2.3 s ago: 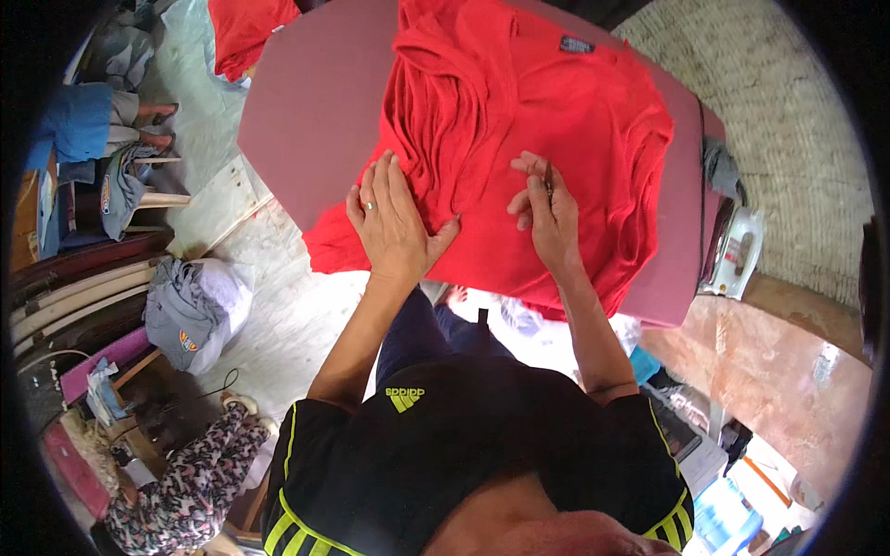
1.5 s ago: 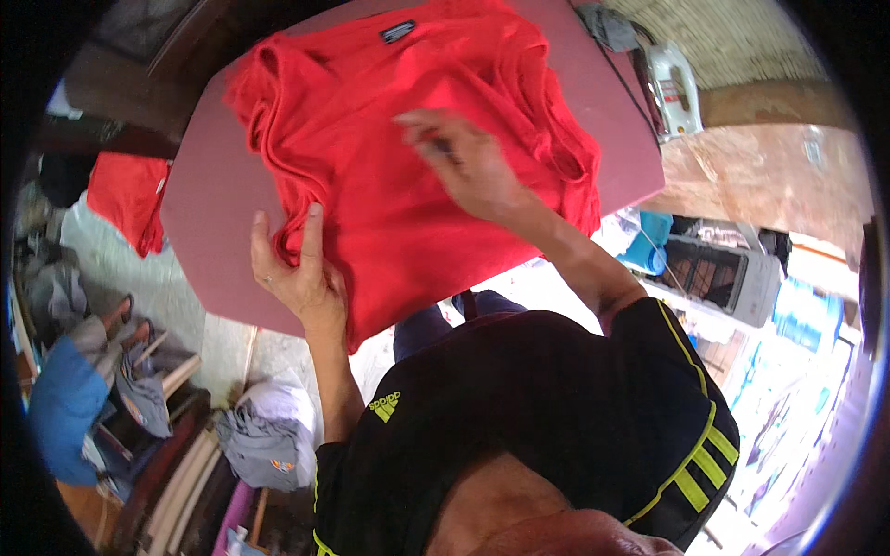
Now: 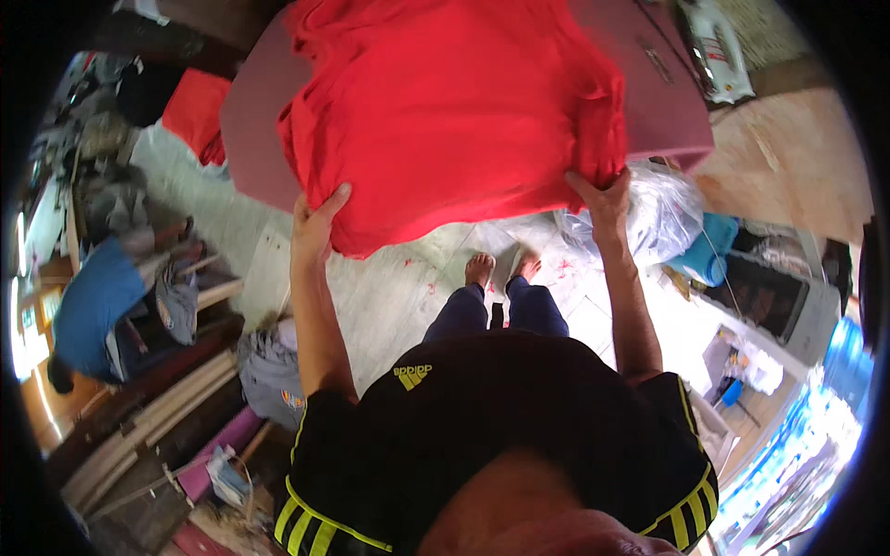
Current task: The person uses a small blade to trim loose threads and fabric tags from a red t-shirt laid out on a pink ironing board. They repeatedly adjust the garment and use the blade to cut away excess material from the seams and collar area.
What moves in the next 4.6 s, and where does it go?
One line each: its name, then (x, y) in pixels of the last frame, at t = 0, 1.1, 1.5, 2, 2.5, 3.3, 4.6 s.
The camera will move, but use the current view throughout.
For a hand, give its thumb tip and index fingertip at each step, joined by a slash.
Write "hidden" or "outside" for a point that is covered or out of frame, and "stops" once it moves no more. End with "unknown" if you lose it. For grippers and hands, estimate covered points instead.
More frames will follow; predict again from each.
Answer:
stack of red sleeveless shirts: (452, 104) (546, 322) (768, 392) (572, 351) (772, 297) (682, 301) (622, 223)
left hand: (345, 182)/(338, 167) (442, 261)/(463, 225) (651, 330)/(661, 192) (528, 306)/(532, 280) (796, 326)/(818, 229) (661, 297)/(641, 248) (394, 304)/(399, 280)
right hand: (567, 169)/(609, 146) (622, 350)/(620, 339) (731, 530)/(753, 515) (592, 409)/(595, 395) (766, 485)/(782, 471) (741, 413)/(754, 398) (672, 384)/(673, 366)

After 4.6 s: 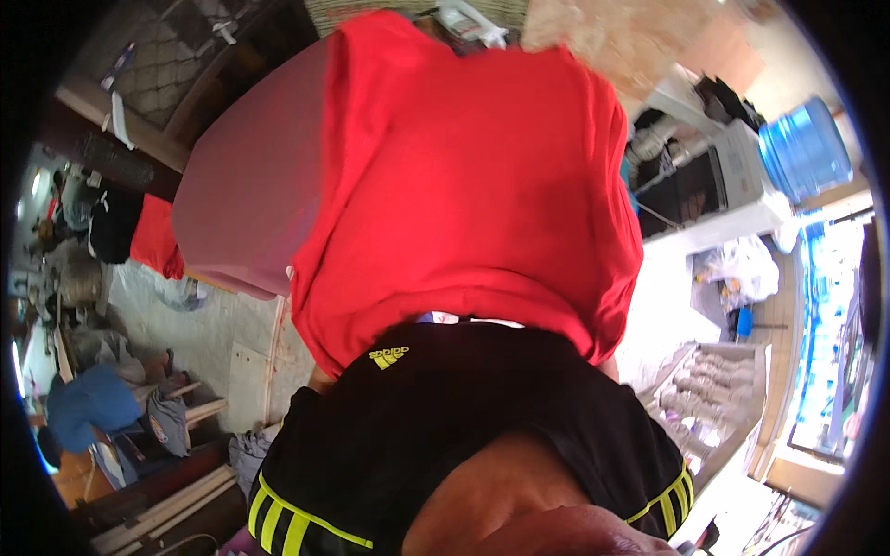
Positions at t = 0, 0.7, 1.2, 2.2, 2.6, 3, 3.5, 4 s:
stack of red sleeveless shirts: (466, 188) (351, 149) (336, 148) (341, 176) (328, 164) (330, 171) (324, 161) (324, 161)
small metal thread snips: (422, 66) (422, 66) (422, 66) (422, 66) (422, 66) (442, 65) (425, 81) (286, 131)
left hand: (308, 312)/(316, 303) (288, 259)/(291, 262) (221, 170)/(222, 173) (262, 248)/(253, 243) (264, 249)/(257, 247) (260, 247)/(255, 252) (237, 197)/(218, 200) (210, 210)/(212, 209)
right hand: (618, 306)/(614, 294) (496, 159)/(496, 161) (409, 78)/(404, 90) (416, 124)/(427, 94) (432, 79)/(431, 54) (448, 69)/(447, 66) (414, 90)/(424, 89) (277, 138)/(281, 143)

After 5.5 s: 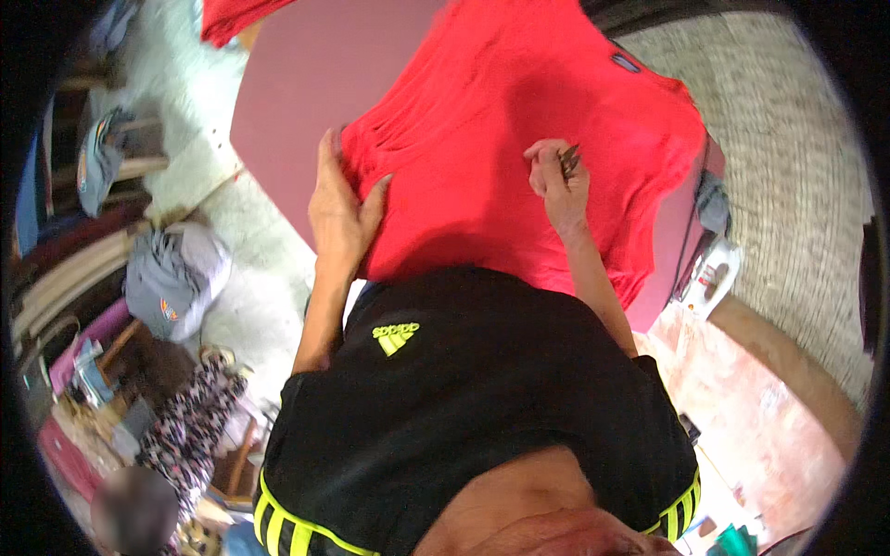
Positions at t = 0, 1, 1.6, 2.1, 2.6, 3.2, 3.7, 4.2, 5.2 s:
stack of red sleeveless shirts: (515, 160) (527, 195) (547, 207) (594, 177) (594, 177) (594, 177) (538, 155) (550, 153) (571, 148)
small metal thread snips: (569, 160) (619, 313) (638, 283) (665, 278) hidden hidden (629, 100) (647, 68) (655, 137)
left hand: (388, 174)/(333, 134) (337, 212)/(334, 184) (568, 197)/(584, 179) outside (815, 457)/(777, 456) (661, 75)/(668, 74) (567, 60)/(577, 60) (580, 58)/(585, 57) (583, 5)/outside
right hand: (545, 154)/(533, 159) (587, 300)/(611, 274) (612, 257)/(622, 254) (641, 255)/(641, 252) (757, 439)/(773, 417) (753, 241)/(751, 224) (613, 100)/(616, 96) (635, 79)/(630, 69) (634, 144)/(638, 129)

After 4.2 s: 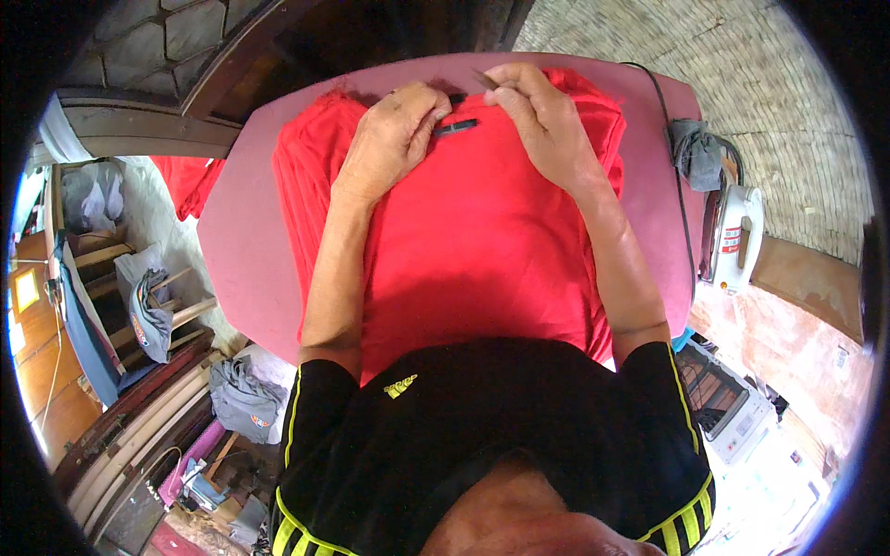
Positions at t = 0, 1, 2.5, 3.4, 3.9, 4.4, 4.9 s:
stack of red sleeveless shirts: (459, 229) (466, 222) (498, 241) (469, 281) (463, 285) (457, 288) (455, 299)
small metal thread snips: (488, 81) (542, 157) (620, 178) (535, 278) (531, 276) (539, 304) (483, 308)
left hand: (436, 111)/(438, 106) (394, 58)/(390, 35) (505, 154)/(497, 137) (458, 302)/(456, 288) (471, 316)/(466, 314) (472, 307)/(467, 304) (468, 313)/(464, 311)
right hand: (497, 96)/(492, 83) (542, 169)/(542, 147) (581, 184)/(595, 169) (513, 289)/(517, 291) (509, 283)/(517, 289) (519, 313)/(527, 292) (496, 316)/(495, 308)

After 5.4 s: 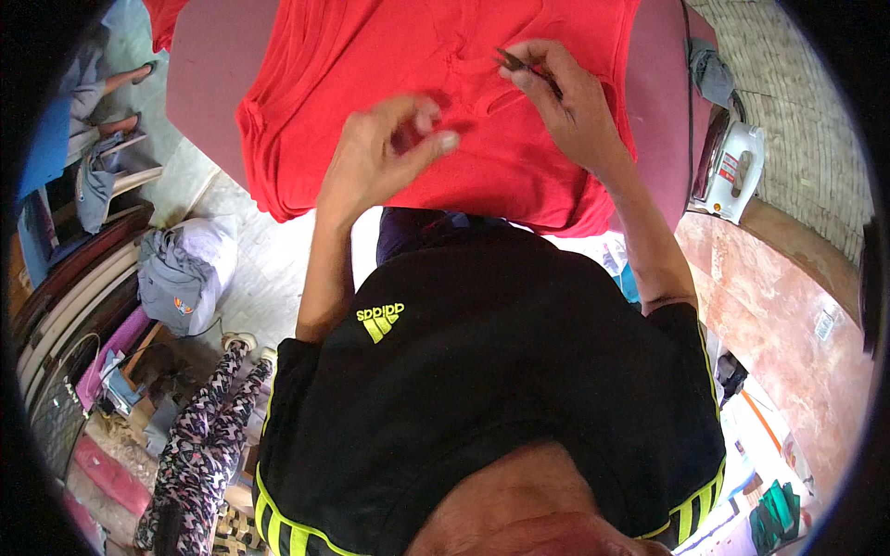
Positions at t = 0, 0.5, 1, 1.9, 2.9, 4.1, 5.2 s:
small metal thread snips: (526, 69) (493, 74) (453, 84) (457, 83) (499, 99) (489, 68) (492, 62)
left hand: (454, 154)/(424, 142) (432, 84)/(425, 84) (434, 83)/(428, 85) (413, 86)/(412, 80) (339, 170)/(337, 166) (429, 91)/(425, 87) (445, 105)/(445, 62)
right hand: (510, 80)/(512, 62) (483, 77)/(481, 64) (461, 90)/(458, 76) (460, 95)/(459, 74) (483, 111)/(478, 84) (475, 73)/(482, 69) (472, 71)/(474, 61)

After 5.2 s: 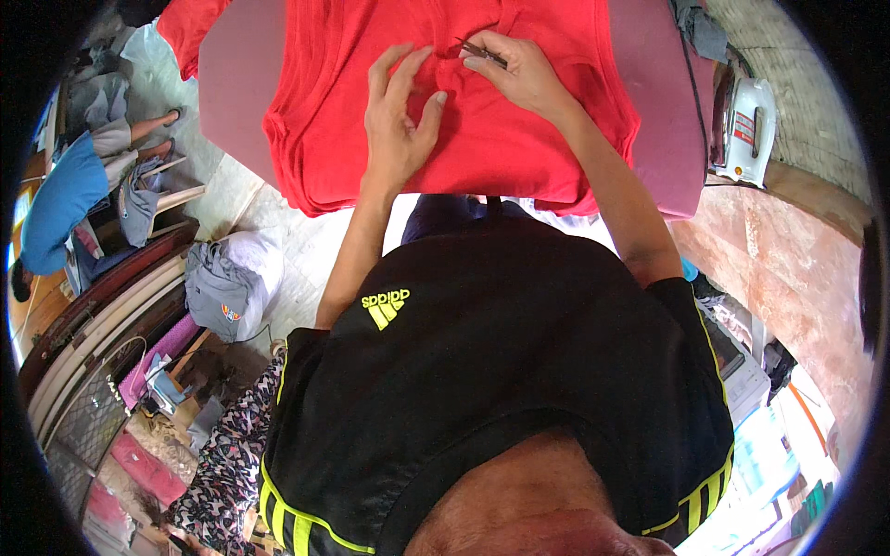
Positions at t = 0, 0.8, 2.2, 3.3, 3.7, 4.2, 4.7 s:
small metal thread snips: (483, 53) (480, 60) (497, 89) (510, 72) (490, 55) (476, 69) (519, 39)
left hand: (442, 96)/(433, 58) (461, 78)/(439, 40) (447, 88)/(450, 82) (447, 84)/(455, 64) (455, 76)/(457, 70) (454, 76)/(454, 70) (448, 66)/(455, 63)
right hand: (465, 64)/(467, 55) (462, 66)/(470, 57) (486, 98)/(492, 80) (485, 81)/(484, 63) (466, 62)/(473, 57) (480, 74)/(478, 69) (491, 53)/(500, 34)

